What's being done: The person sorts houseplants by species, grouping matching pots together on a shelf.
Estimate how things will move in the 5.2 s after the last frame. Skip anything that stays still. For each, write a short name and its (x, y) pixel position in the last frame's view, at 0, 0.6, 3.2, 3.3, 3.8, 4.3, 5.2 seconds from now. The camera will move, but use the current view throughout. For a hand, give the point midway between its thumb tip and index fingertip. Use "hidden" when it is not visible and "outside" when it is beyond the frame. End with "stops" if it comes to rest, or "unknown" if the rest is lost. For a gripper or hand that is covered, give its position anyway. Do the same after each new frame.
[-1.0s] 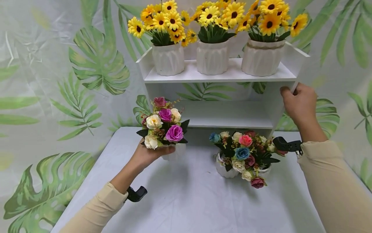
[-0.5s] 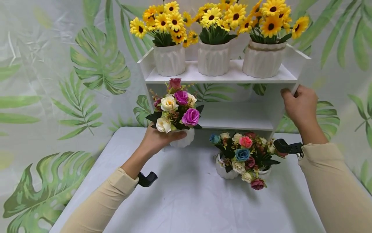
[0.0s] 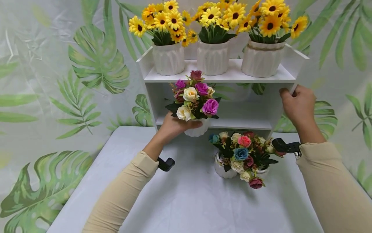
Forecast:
white pot of purple and cream roses: (195, 110) (210, 105) (250, 103) stops
left hand: (200, 112) (215, 104) (248, 102) (241, 104) (209, 153) (210, 167) (229, 158)

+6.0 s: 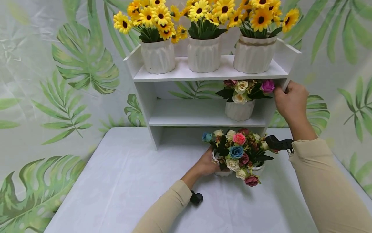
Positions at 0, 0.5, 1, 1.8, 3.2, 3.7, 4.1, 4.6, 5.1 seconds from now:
white pot of blue, pink and cream roses: (226, 153) (226, 153) (197, 150) (188, 137) (195, 98) (197, 95) (202, 95) (205, 97) (205, 97)
left hand: (226, 153) (225, 154) (198, 152) (191, 139) (197, 96) (198, 94) (203, 96) (206, 99) (207, 128)

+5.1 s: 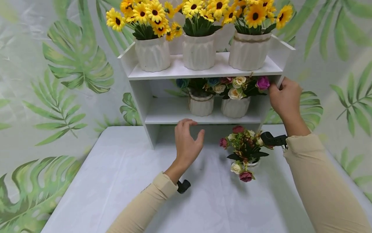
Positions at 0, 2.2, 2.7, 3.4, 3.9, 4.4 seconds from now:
white pot of dusty red and cream roses: (246, 153) hidden hidden (162, 126) (160, 109) (163, 100)

